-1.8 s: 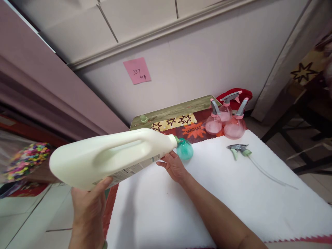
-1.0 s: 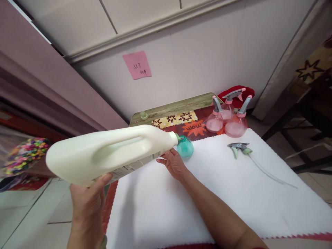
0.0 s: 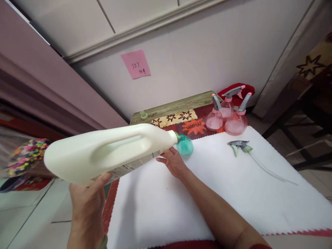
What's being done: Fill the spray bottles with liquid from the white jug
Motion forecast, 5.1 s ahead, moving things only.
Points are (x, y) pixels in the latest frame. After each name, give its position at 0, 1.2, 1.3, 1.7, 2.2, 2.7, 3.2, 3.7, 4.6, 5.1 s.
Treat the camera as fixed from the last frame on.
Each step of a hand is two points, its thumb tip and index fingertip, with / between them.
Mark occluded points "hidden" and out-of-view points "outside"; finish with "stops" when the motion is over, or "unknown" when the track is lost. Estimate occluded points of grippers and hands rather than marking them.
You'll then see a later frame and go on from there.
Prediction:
left hand: (113, 169)/(95, 156) (114, 168)/(95, 156) (115, 168)/(95, 156) (115, 169)/(95, 155) (115, 169)/(95, 154) (114, 167)/(96, 153) (114, 168)/(97, 154) (115, 166)/(98, 155) stops

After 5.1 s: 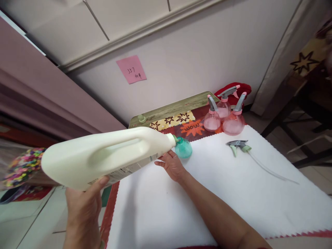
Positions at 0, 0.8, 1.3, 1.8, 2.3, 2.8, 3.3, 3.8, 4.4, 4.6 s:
left hand: (111, 172)/(96, 163) (110, 172)/(96, 162) (109, 172)/(95, 161) (110, 171)/(95, 161) (110, 173)/(95, 163) (111, 173)/(94, 161) (110, 172)/(95, 160) (110, 171)/(95, 158) stops

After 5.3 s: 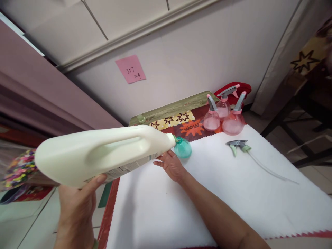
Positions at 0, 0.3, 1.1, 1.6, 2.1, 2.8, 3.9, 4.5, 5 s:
left hand: (107, 171)/(86, 154) (107, 170)/(91, 155) (107, 170)/(92, 157) (108, 170)/(91, 155) (108, 169)/(94, 157) (108, 170)/(91, 157) (108, 168)/(90, 152) stops

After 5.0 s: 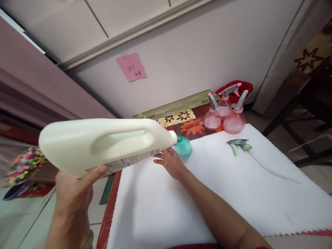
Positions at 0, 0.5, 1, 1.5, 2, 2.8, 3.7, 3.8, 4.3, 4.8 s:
white plastic jug: (103, 145) (103, 145) (103, 144) (103, 142) (102, 140) (104, 135) (106, 127) (107, 126) (110, 118) (116, 108)
left hand: (109, 162)/(93, 148) (108, 162)/(91, 147) (108, 161)/(93, 149) (107, 160)/(93, 148) (108, 159)/(94, 147) (110, 155)/(95, 143) (111, 150)/(96, 136) (111, 148)/(96, 134) (115, 142)/(95, 125) (114, 137)/(93, 119)
right hand: (163, 150)/(160, 147) (157, 153)/(153, 153) (147, 179)/(145, 173) stops

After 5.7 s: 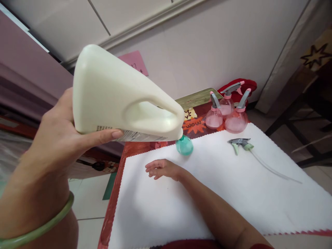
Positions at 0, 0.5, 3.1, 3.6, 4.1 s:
white plastic jug: (122, 100) hidden (107, 166) (109, 169) (109, 169)
gray-green spray head with tube: (242, 145) (242, 145) (242, 145) (242, 145) (242, 132)
right hand: (147, 174)/(145, 169) (147, 175)/(145, 169) (255, 138)/(258, 136) (244, 149)/(252, 143) (240, 137)/(242, 134)

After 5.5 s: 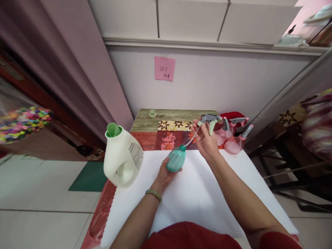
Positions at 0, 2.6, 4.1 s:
green spray bottle: (176, 160) (182, 164) (192, 158)
gray-green spray head with tube: (208, 122) (212, 137) (223, 132)
left hand: (169, 157)/(175, 153) (176, 164)/(173, 159) (201, 176)/(178, 151)
right hand: (201, 124)/(201, 121) (204, 141)/(197, 136) (214, 138)/(205, 136)

